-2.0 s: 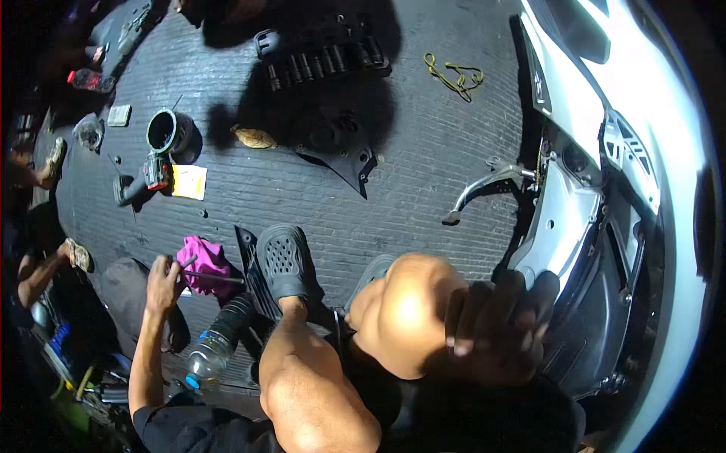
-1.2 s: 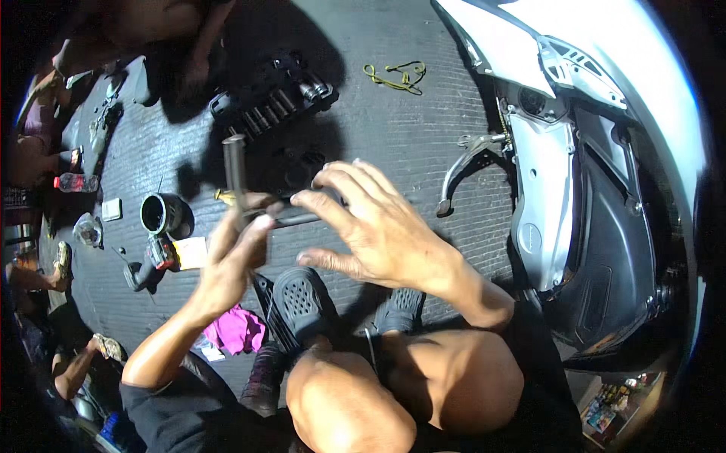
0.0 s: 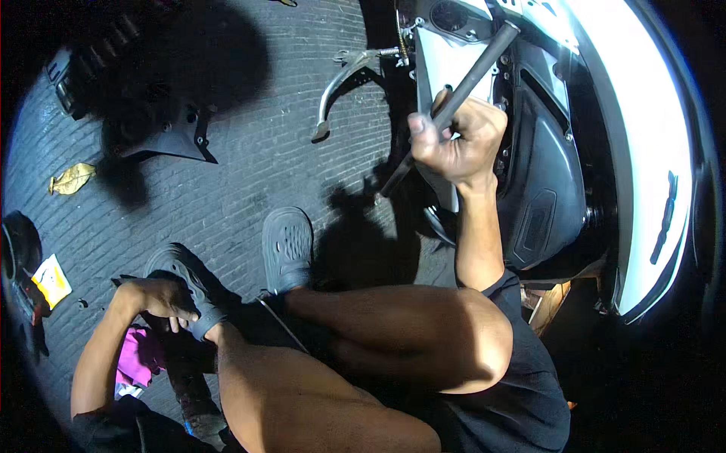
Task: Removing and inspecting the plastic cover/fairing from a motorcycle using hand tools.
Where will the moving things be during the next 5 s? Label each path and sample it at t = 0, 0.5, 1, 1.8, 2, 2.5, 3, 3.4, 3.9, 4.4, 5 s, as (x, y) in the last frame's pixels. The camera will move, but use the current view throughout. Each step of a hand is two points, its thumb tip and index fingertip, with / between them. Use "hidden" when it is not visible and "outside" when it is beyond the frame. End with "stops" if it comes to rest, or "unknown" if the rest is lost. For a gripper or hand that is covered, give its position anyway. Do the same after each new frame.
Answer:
metal T-handle socket wrench: (445, 113) (460, 92) (445, 77) (448, 80) (459, 90) (449, 95) (447, 87) (448, 84) (440, 95) (149, 131) (181, 223)
left hand: (197, 320)/(186, 323) (194, 325)/(179, 331) (200, 332)/(184, 331) (423, 118)/(418, 115) (413, 103)/(420, 71) (427, 82)/(443, 95) (448, 80)/(465, 94) (465, 79)/(463, 91) (451, 90)/(443, 92) (106, 116)/(114, 105) (144, 196)/(152, 198)
right hand: (402, 117)/(441, 132) (419, 92)/(448, 106) (433, 42)/(440, 38) (452, 71)/(464, 47) (472, 94)/(492, 80) (500, 106)/(524, 102) (592, 118)/(552, 173) (583, 151)/(534, 191) (569, 192)/(518, 179) (391, 99)/(385, 97) (400, 66)/(394, 61)

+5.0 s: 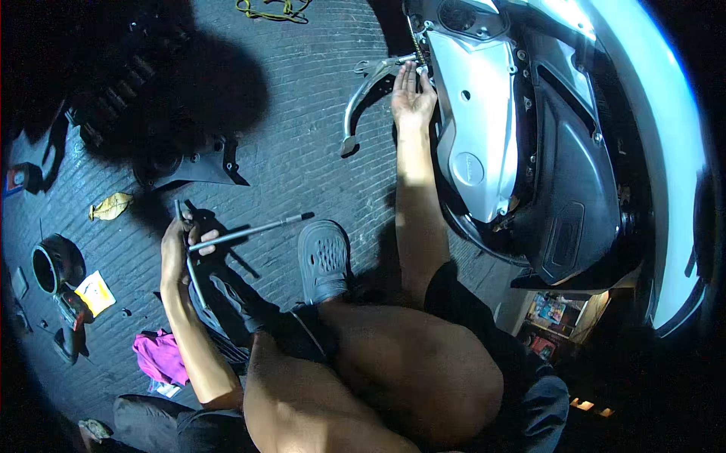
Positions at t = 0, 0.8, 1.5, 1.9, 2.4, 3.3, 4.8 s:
small silver bolt: (421, 70) (425, 64) (421, 44) (426, 70) (428, 83) (431, 82) (424, 37)
left hand: (185, 216)/(193, 217) (201, 222)/(207, 219) stops
right hand: (427, 72)/(421, 67) (436, 68)/(427, 61) (421, 47)/(419, 45) (427, 72)/(427, 67) (429, 89)/(429, 84) (426, 89)/(428, 80) (424, 41)/(420, 36)

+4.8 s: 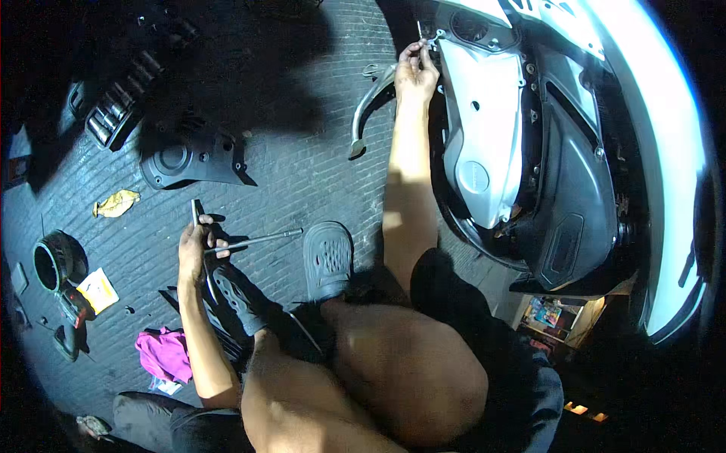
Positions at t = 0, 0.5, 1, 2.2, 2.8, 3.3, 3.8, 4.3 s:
metal T-handle socket wrench: (233, 246) (233, 245) (233, 244) (233, 245) (240, 238) (300, 103) (346, 48) (336, 32)
left hand: (202, 223)/(211, 219) (202, 223)/(210, 219) (202, 224)/(209, 220) (204, 224)/(212, 220) (219, 233)/(214, 220) (261, 97)/(260, 96) (312, 44)/(310, 42) (301, 43)/(310, 11)
right hand: (429, 47)/(424, 42) (421, 52)/(419, 50) (421, 50)/(423, 49) (426, 39)/(422, 45) (443, 42)/(424, 33) (377, 75)/(357, 64) (405, 41)/(396, 39) (382, 29)/(365, 31)

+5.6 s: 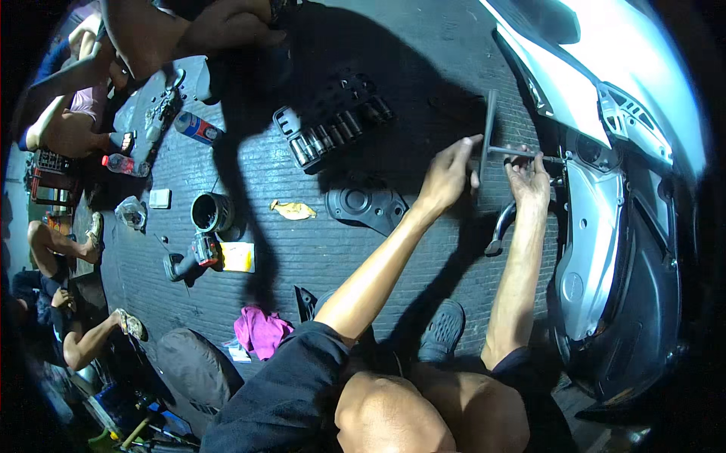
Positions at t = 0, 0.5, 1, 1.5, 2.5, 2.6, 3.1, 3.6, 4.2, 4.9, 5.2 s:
metal T-handle socket wrench: (505, 151) (506, 165) (499, 160) (508, 155) (524, 146) (514, 148) (517, 143) (505, 146) (495, 149) (509, 152) (510, 148)
left hand: (465, 141)/(481, 148) (384, 310)/(381, 302) (379, 315)/(374, 305) (381, 315)/(374, 306) (381, 312)/(375, 302) (379, 312)/(374, 302) (378, 313)/(374, 302) (476, 135)/(494, 165) (481, 149)/(478, 165) (484, 141)/(483, 130) (464, 162)/(480, 152)
right hand: (541, 156)/(530, 151) (541, 155)/(530, 157) (542, 163)/(536, 153) (548, 162)/(540, 152) (564, 148)/(553, 146) (557, 145)/(549, 149) (553, 156)/(547, 151) (547, 160)/(538, 154) (556, 151)/(551, 147) (543, 145)/(538, 141) (550, 147)/(540, 142)

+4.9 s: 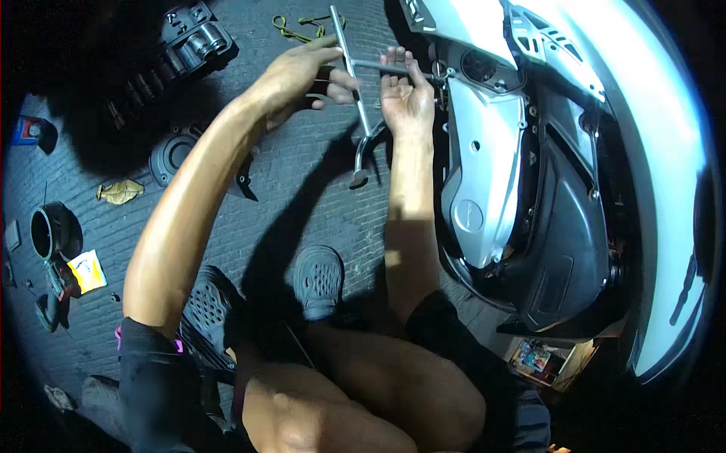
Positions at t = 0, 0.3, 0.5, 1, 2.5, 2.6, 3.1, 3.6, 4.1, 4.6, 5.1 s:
metal T-handle socket wrench: (372, 66) (371, 63) (373, 69) (373, 69) hidden hidden (330, 100) (366, 68) (354, 90) (364, 88) (376, 87)
left hand: (338, 51)/(338, 41) (310, 80)/(333, 66) (310, 50)/(314, 89) (314, 43)/(355, 15) (365, 53)/(362, 57) (409, 79)/(395, 43) (313, 63)/(312, 61) (342, 76)/(335, 64) (360, 65)/(352, 49) (351, 55)/(351, 73) (323, 43)/(351, 18)
right hand: (416, 59)/(409, 54) (424, 62)/(412, 56) (425, 64)/(414, 58) (424, 62)/(413, 59) (425, 48)/(417, 46) (434, 48)/(426, 45) (412, 56)/(396, 55) (415, 61)/(404, 62) (421, 57)/(408, 53) (398, 47)/(389, 47) (411, 51)/(401, 49)

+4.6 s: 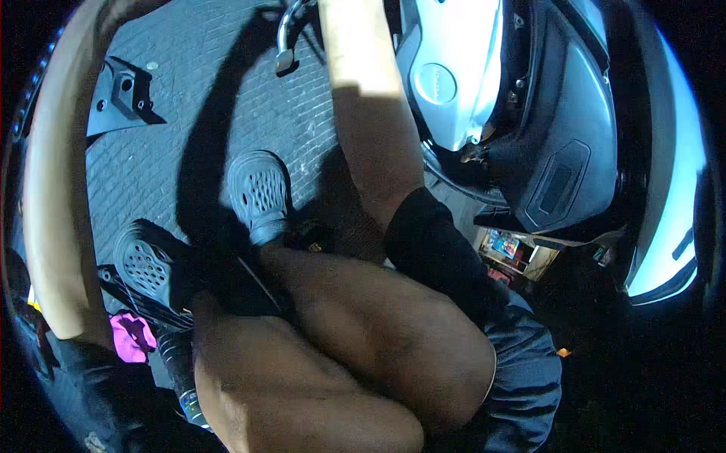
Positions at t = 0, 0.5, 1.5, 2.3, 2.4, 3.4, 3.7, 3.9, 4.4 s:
metal T-handle socket wrench: outside outside outside outside outside outside (206, 43) (191, 126) (183, 139)

